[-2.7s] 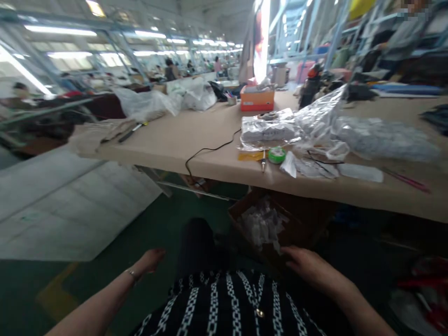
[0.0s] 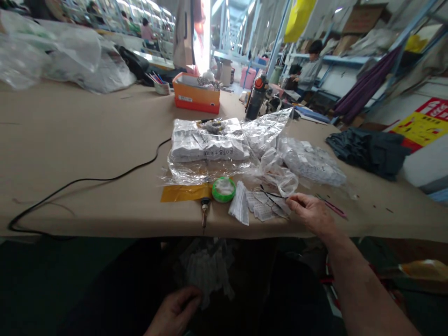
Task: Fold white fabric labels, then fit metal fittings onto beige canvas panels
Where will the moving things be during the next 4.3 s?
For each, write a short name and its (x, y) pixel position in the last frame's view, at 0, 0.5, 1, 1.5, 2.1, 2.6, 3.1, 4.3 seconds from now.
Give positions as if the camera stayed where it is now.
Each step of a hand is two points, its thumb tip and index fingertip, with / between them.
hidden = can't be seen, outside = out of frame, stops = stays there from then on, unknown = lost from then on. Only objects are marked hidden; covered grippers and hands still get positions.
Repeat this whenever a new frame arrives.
thin-framed eyeglasses: (269, 202) (273, 202) (263, 268) (256, 290) (250, 308) outside outside (249, 315)
left hand: (202, 297)/(203, 306) (223, 315)/(225, 324) (242, 266)/(247, 269) (232, 292)/(236, 315) outside outside outside outside
right hand: (286, 205)/(285, 206) (283, 212)/(283, 213) (288, 281)/(281, 283) (290, 281)/(284, 285) (312, 302)/(290, 273) unknown

